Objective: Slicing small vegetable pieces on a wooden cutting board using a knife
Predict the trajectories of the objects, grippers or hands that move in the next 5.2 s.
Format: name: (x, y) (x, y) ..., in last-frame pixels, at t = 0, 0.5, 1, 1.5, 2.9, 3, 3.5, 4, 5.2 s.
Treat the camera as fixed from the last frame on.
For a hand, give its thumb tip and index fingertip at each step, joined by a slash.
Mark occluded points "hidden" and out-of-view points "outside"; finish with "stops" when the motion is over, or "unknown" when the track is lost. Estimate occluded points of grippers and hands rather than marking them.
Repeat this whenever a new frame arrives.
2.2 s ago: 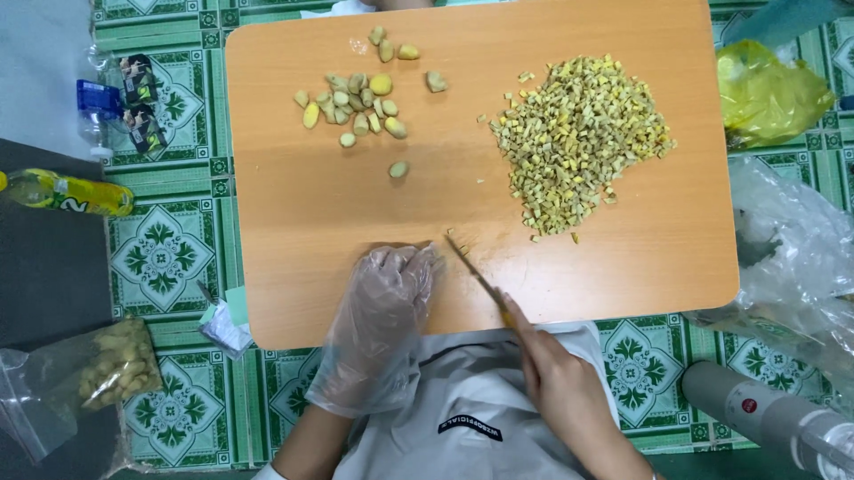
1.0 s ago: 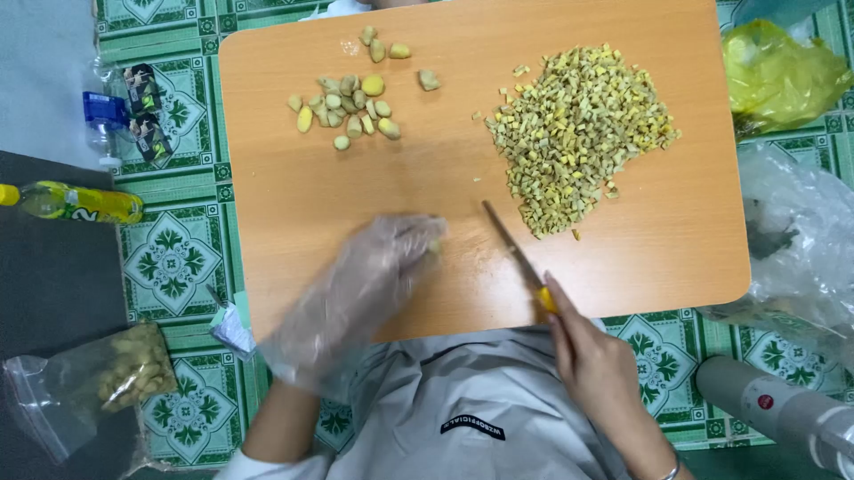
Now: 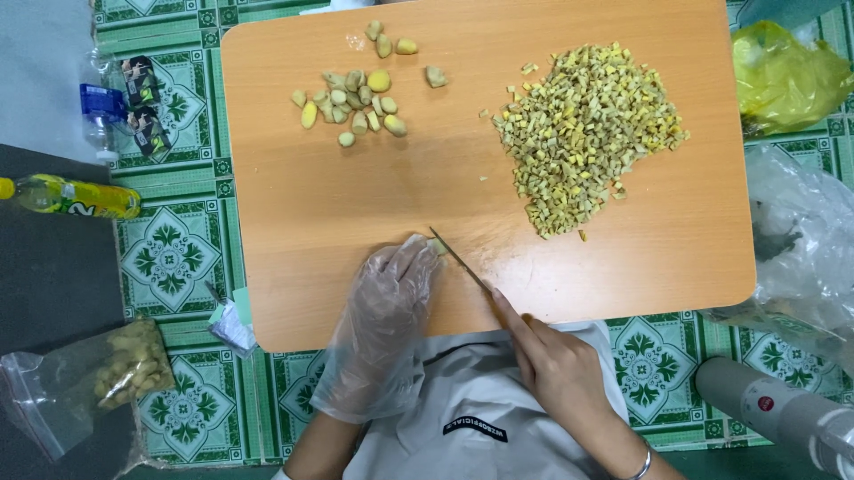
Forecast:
left hand: (433, 273)/(435, 250) (430, 290)/(441, 248) (430, 285)/(440, 248) (416, 262)/(419, 231) (430, 277)/(439, 251) (431, 275)/(438, 254) (433, 272)/(419, 234) (435, 269)/(439, 236) (427, 267)/(425, 237)

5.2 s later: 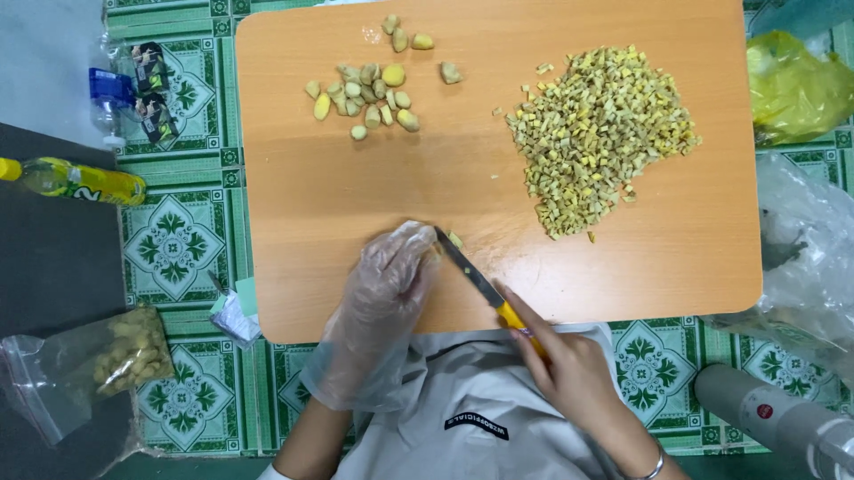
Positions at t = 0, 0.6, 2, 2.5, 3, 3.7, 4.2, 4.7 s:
knife with yellow handle: (488, 291) (506, 283) (489, 288) (487, 286) (490, 280) (509, 282) (515, 277) (488, 296)
small round ginger piece: (447, 243) (447, 244) (457, 242) (462, 244) (461, 245) (461, 248) (467, 239) (467, 239)
left hand: (432, 264)/(431, 234) (442, 267)/(440, 229) (449, 277)/(459, 243) (434, 283)/(465, 244) (442, 288)/(462, 251) (453, 277)/(452, 250) (443, 319)/(463, 282) (402, 275)/(412, 216)
right hand: (520, 337)/(509, 291) (533, 331)/(536, 289) (515, 356)/(513, 304) (514, 361)/(511, 304) (512, 344)/(511, 295) (536, 350)/(537, 297) (535, 348)/(533, 297) (519, 367)/(516, 315)

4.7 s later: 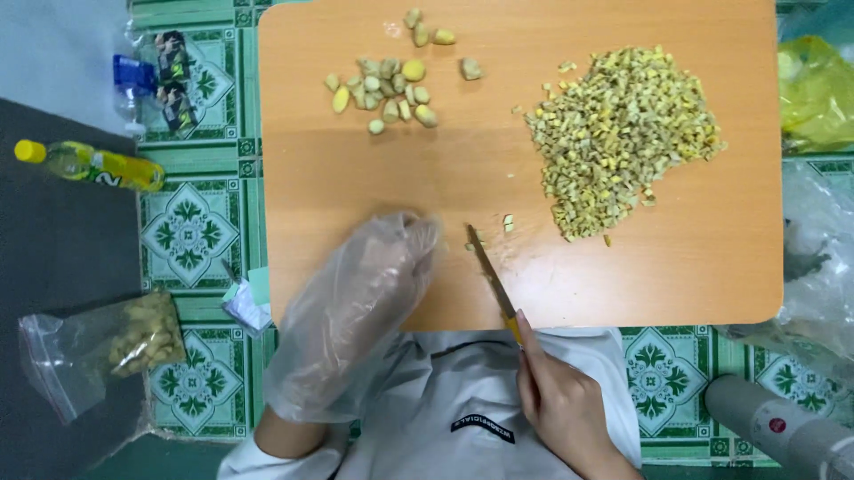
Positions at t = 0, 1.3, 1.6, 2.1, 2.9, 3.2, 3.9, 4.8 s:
knife with yellow handle: (500, 293) (509, 283) (504, 283) (501, 283) (494, 281) (575, 249) stops
small round ginger piece: (480, 240) (480, 240) (480, 240) (496, 231) (496, 224) hidden hidden hidden
oblong ginger piece: (426, 116) (426, 116) (426, 116) (426, 116) (426, 116) (426, 116) (478, 218) (489, 247)
left hand: (419, 267)/(432, 208) (446, 248)/(448, 222) (448, 250)/(451, 222) (472, 259)/(485, 237) (428, 236)/(424, 212) (395, 133)/(396, 97) (483, 231)/(481, 234) (472, 266)/(490, 238)
right hand: (528, 366)/(528, 313) (535, 349)/(541, 302) (532, 351)/(532, 302) (529, 358)/(526, 299) (527, 341)/(524, 296) (600, 306)/(607, 265) (593, 306)/(608, 272) (591, 314)/(609, 275)

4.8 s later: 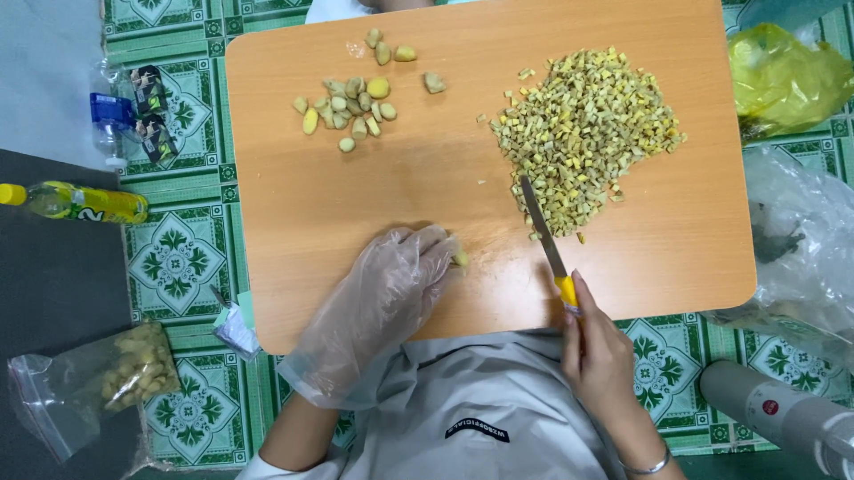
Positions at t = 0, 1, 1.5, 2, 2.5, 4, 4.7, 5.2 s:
knife with yellow handle: (552, 253) (505, 283) (503, 280) (501, 280) (503, 284) (514, 277) (504, 288) (500, 285)
left hand: (441, 275)/(456, 247) (451, 291)/(454, 245) (449, 290)/(454, 240) (446, 288)/(452, 241) (450, 276)/(451, 239) (432, 298)/(435, 259) (451, 307)/(445, 254) (447, 300)/(447, 256)
right hand: (571, 314)/(583, 275) (550, 324)/(531, 291) (551, 322)/(528, 290) (549, 322)/(523, 288) (549, 330)/(521, 287) (549, 319)/(540, 274) (550, 323)/(528, 285) (545, 314)/(518, 289)

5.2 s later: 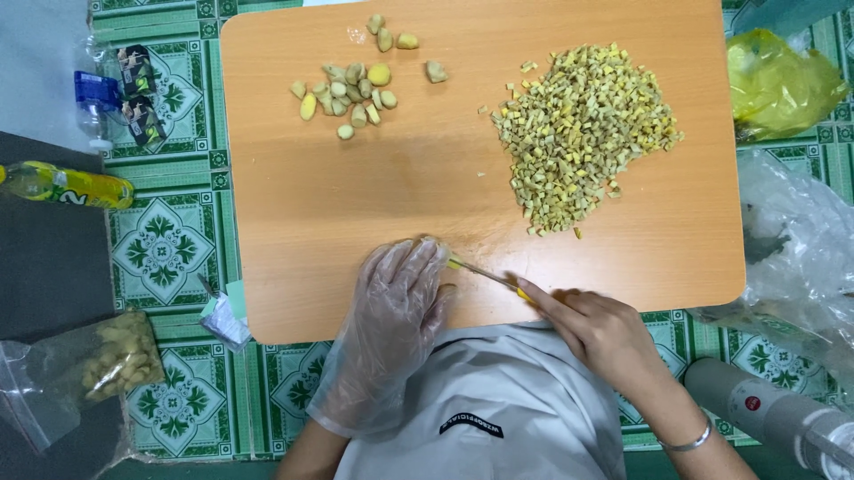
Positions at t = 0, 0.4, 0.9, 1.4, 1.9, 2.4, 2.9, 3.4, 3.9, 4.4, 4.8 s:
knife with yellow handle: (500, 280) (498, 283) (535, 286) (574, 259) (565, 256) (563, 259) (565, 257) (560, 261) (578, 249) (564, 260) (554, 269)
oblong ginger piece: (451, 263) (452, 264) (457, 254) (468, 254) (513, 254) (514, 254) (517, 253) (515, 259) (481, 261) stops
left hand: (447, 295)/(449, 249) (446, 296)/(445, 248) (447, 315)/(450, 264) (473, 314)/(476, 264) (503, 308)/(500, 251) (509, 311)/(502, 254) (511, 305)/(505, 256) (504, 292)/(504, 245) (444, 279)/(465, 242) (458, 287)/(466, 253) (458, 286)/(459, 252)
right hand: (545, 310)/(518, 284) (543, 316)/(525, 276) (577, 323)/(556, 282) (626, 288)/(613, 255) (618, 282)/(604, 251) (620, 288)/(603, 252) (627, 287)/(600, 248) (616, 289)/(595, 254) (592, 324)/(583, 303) unknown

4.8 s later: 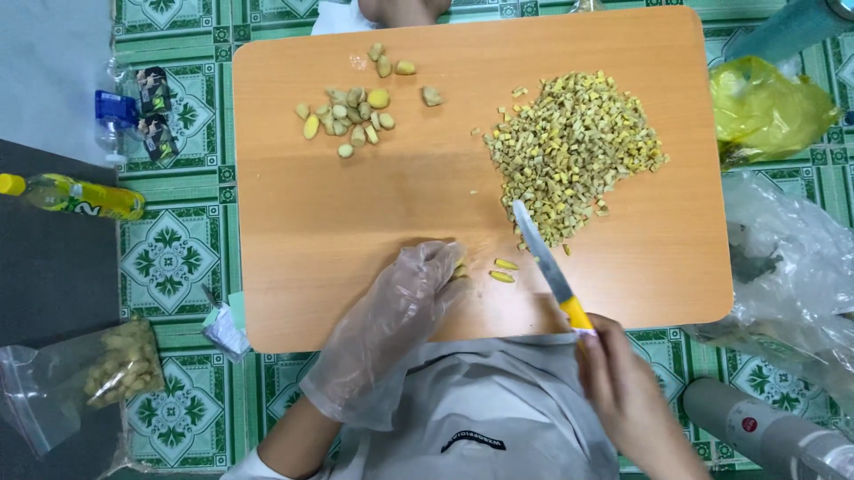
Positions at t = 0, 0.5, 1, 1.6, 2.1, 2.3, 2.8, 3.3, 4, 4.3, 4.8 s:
knife with yellow handle: (555, 279) (492, 295) (489, 293) (550, 275) (572, 273) (567, 271) (523, 286) (496, 283) (482, 280) stops
oblong ginger piece: (480, 271) (483, 263) (486, 262) (497, 263) (517, 283) (518, 278) (486, 270) (464, 251) stops
left hand: (461, 291)/(463, 259) (453, 291)/(463, 261) (454, 291)/(461, 260) (470, 287)/(479, 262) (512, 296)/(527, 281) (517, 292)/(529, 267) (489, 290)/(496, 261) (456, 279)/(459, 248) (463, 272)/(467, 247) (465, 273)/(468, 249) (461, 283)/(473, 264)
right hand: (585, 347)/(571, 328) (523, 380)/(525, 315) (519, 376)/(514, 313) (565, 348)/(571, 292) (585, 341)/(598, 287) (582, 341)/(593, 289) (541, 355)/(545, 301) (518, 356)/(519, 298) (505, 361)/(506, 299) (501, 358)/(502, 299) (511, 360)/(501, 297)

